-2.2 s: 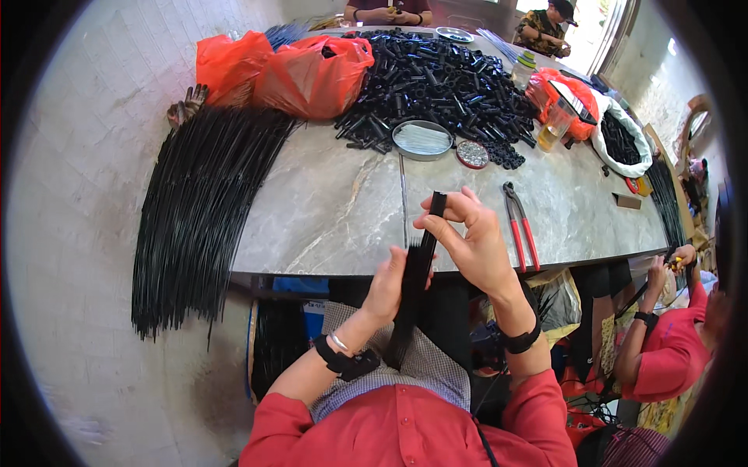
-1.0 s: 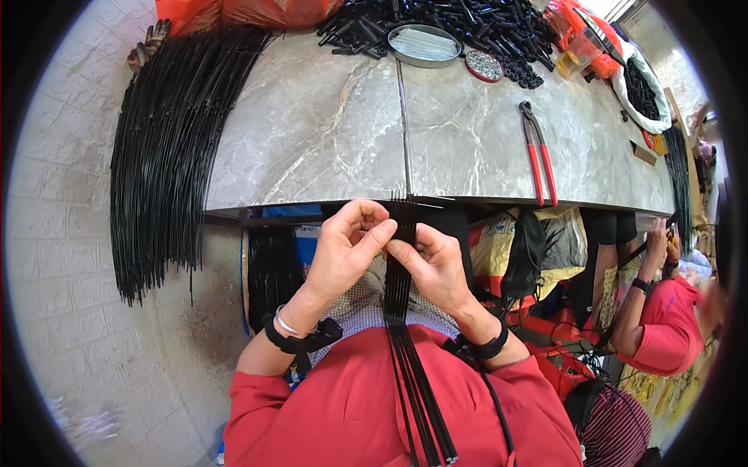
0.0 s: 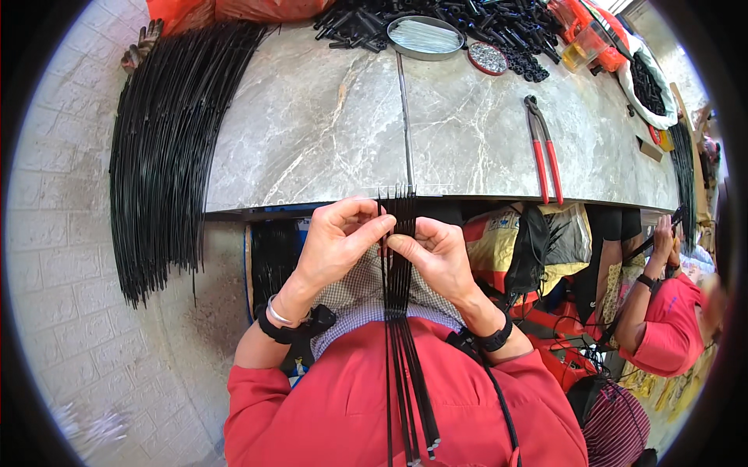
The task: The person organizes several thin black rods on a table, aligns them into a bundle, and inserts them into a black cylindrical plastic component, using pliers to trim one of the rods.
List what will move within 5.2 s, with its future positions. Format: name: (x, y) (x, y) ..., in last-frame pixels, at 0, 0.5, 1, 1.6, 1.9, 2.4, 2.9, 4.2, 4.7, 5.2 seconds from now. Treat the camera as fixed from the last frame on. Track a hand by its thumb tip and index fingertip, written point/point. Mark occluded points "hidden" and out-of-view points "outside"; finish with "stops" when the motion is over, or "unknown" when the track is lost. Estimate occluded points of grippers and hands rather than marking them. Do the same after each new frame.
black cylindrical plastic component: hidden hidden hidden hidden hidden (337, 99) (348, 185) (363, 180) (364, 186) (363, 178)
left hand: (388, 219)/(384, 218) (388, 225)/(391, 221) (392, 223)/(391, 224) (340, 162)/(335, 150) (334, 54)/(328, 37) (335, 104)/(334, 95) (355, 187)/(358, 177) (355, 182)/(370, 173) (357, 184)/(369, 178) (355, 177)/(373, 172)
right hand: (392, 236)/(387, 231) (388, 241)/(410, 257) (387, 243)/(405, 255) (394, 241)/(389, 237) (395, 238)/(390, 237) (402, 242)/(399, 243) (398, 242)/(393, 240) (390, 241)/(384, 237) stops

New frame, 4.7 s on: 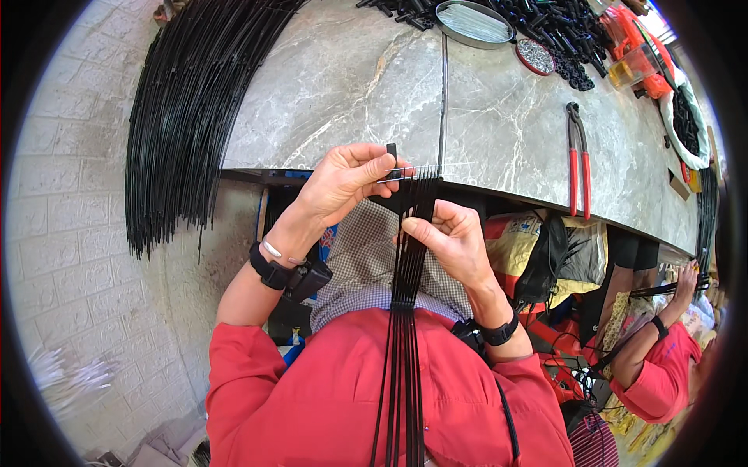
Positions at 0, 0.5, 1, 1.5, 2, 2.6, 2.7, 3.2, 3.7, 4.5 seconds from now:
black cylindrical plastic component: (392, 162) (391, 154) (395, 161) (396, 162) (394, 166) (389, 170) (387, 170) (383, 173) (379, 176) (383, 187)
left hand: (385, 160)/(398, 155) (383, 151)/(403, 150) (388, 159)/(402, 163) (391, 162)/(404, 166) (390, 166)/(403, 167) (389, 189)/(401, 170) (388, 189)/(400, 170) (384, 190)/(396, 173) (377, 196)/(386, 175) (376, 208)/(388, 182)
right hand: (408, 223)/(403, 215) (411, 224)/(403, 216) (408, 224)/(401, 214) (406, 225)/(399, 215) (403, 226)/(397, 217) (396, 228)/(395, 225) (396, 227)/(396, 229) (391, 231)/(393, 233) (385, 235)/(386, 234) (393, 233)/(397, 218)

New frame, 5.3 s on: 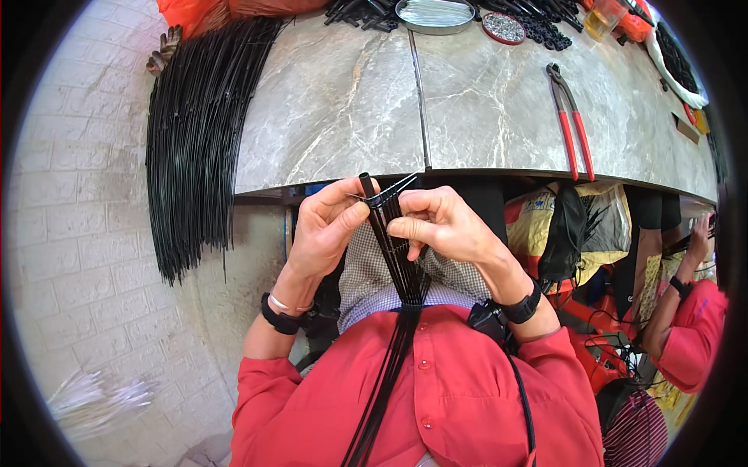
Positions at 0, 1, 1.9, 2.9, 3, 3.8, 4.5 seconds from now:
bundle of thin black rods: (409, 287) (422, 223) (417, 223) (420, 231) (419, 233) (400, 228) (402, 230)
black cylindrical plastic component: (369, 190) (401, 146) (440, 162) (444, 159) (443, 161) (410, 162) (403, 166)
left hand: (363, 210)/(374, 183) (399, 168)/(407, 146) (424, 179)/(440, 150) (409, 178)/(419, 149) (411, 180)/(419, 149) (408, 200)/(415, 160) (411, 202)/(411, 168)
right hand: (390, 229)/(382, 227) (423, 182)/(407, 186) (444, 201)/(426, 194) (440, 206)/(422, 188) (439, 208)/(421, 189) (418, 212)/(409, 186) (414, 213)/(416, 199)

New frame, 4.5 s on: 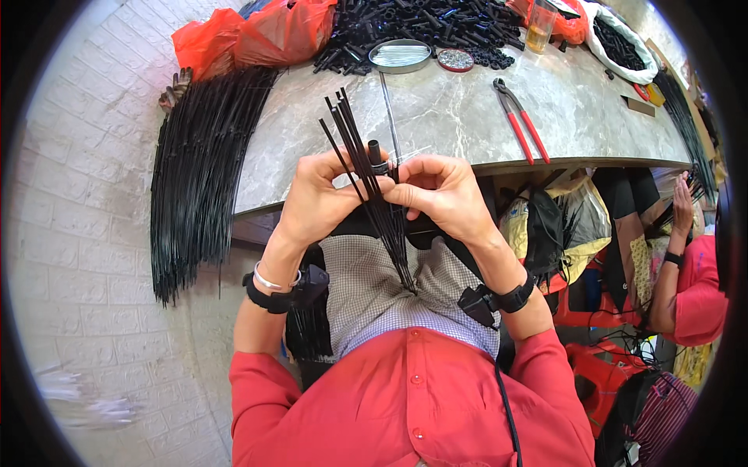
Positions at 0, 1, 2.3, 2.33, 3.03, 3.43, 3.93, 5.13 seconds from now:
bundle of thin black rods: (381, 212) (377, 214) (377, 214) (377, 214) (379, 219) (378, 221) (401, 186) (264, 247)
black cylindrical plastic component: (376, 158) (373, 155) (372, 159) (373, 158) (374, 163) (372, 166) (407, 146) hidden
left hand: (385, 185)/(383, 160) (378, 179)/(378, 143) (373, 183)/(379, 147) (373, 182)/(378, 146) (374, 185)/(381, 150) (375, 195)/(375, 154) (374, 151)/(412, 130) (164, 159)/(176, 153)
right hand: (388, 194)/(390, 186) (393, 191)/(390, 187) (395, 190)/(392, 182) (395, 190)/(393, 181) (396, 193)/(400, 192) (390, 200)/(394, 190) (416, 193)/(394, 227) (426, 289)/(418, 263)

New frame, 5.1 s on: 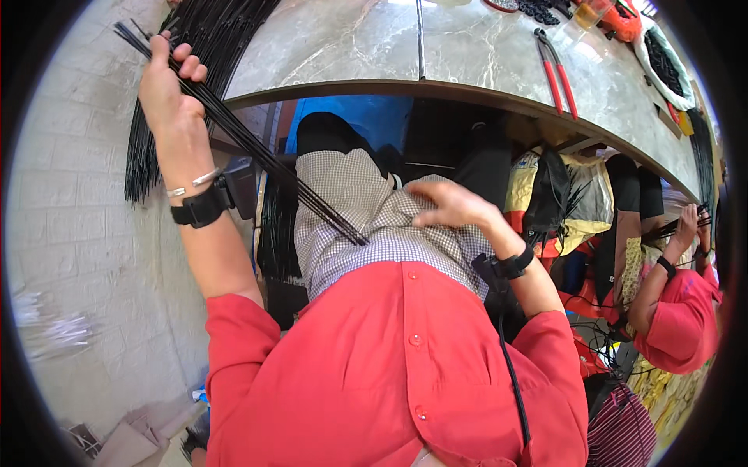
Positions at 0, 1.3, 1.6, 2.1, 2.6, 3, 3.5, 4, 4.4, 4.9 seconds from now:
bundle of thin black rods: (248, 140) (352, 17) (356, 34) (366, 43) (380, 34) (379, 34) (383, 39) (374, 50) (375, 54) (382, 56)
black cylindrical plastic component: hidden (371, 16) (375, 27) (379, 40) (390, 36) (391, 38) (394, 45) (385, 52) (386, 57) (395, 62)
red-handled pliers: (554, 68) (554, 68) (554, 68) (548, 71) (496, 88) (476, 92) (468, 100) (466, 112) (463, 114) (466, 134)
left hand: (158, 37)/(172, 33) (334, 9)/outside (355, 27)/(380, 7) (376, 39)/(398, 54) (373, 22)/(415, 47) (374, 19)/(416, 41) (376, 28)/(416, 43) (370, 38)/(412, 53) (368, 46)/(413, 58) (369, 48)/(427, 67)
right hand: (417, 220)/(413, 191) (389, 48)/(396, 7) (394, 47)/(401, 32) (532, 81)/(555, 64) (500, 115)/(496, 90) (483, 115)/(474, 82) (461, 138)/(456, 103) (470, 139)/(471, 110) (459, 154)/(466, 113) (466, 183)/(451, 154)

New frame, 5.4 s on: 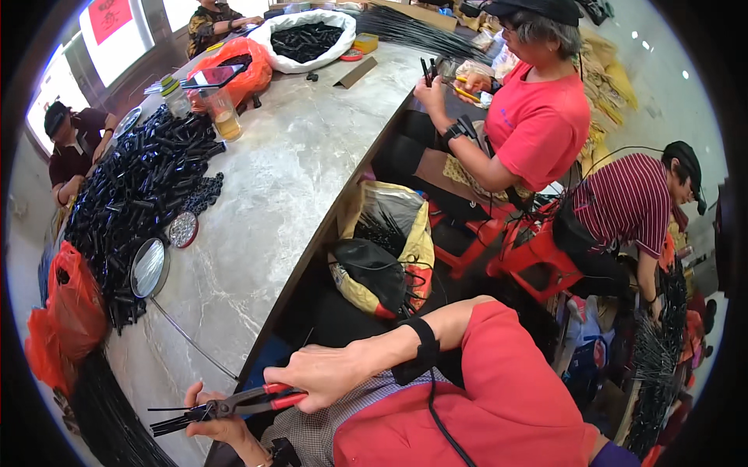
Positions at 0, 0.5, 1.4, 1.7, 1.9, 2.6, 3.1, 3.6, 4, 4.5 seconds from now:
bundle of thin black rods: (189, 418) (191, 418) (178, 404) (180, 403) (183, 401) (215, 419) (210, 418) (218, 418) (217, 407) (208, 397)
black cylindrical plastic component: (201, 412) (201, 414) hidden hidden hidden (224, 414) (220, 413) (225, 413) (227, 404) (217, 396)
red-handled pliers: (264, 398) (272, 398) (291, 397) (298, 391) (301, 387) (275, 413) (277, 413) (273, 405) (280, 393) (278, 400)
left hand: (184, 430)/(193, 382) (186, 430)/(195, 383) (179, 419)/(182, 386) (174, 414)/(191, 389) (172, 410)/(193, 386) (219, 449)/(238, 395) (209, 448)/(245, 398) (224, 442)/(242, 389) (215, 432)/(253, 385) (200, 414)/(239, 371)
right hand: (300, 404)/(290, 385) (296, 418)/(295, 401) (300, 419)/(282, 408) (305, 416)/(285, 405) (306, 412)/(286, 401) (338, 421)/(320, 409) (344, 420)/(314, 414) (325, 391)/(285, 375) (322, 381)/(301, 370) (317, 387)/(327, 386)

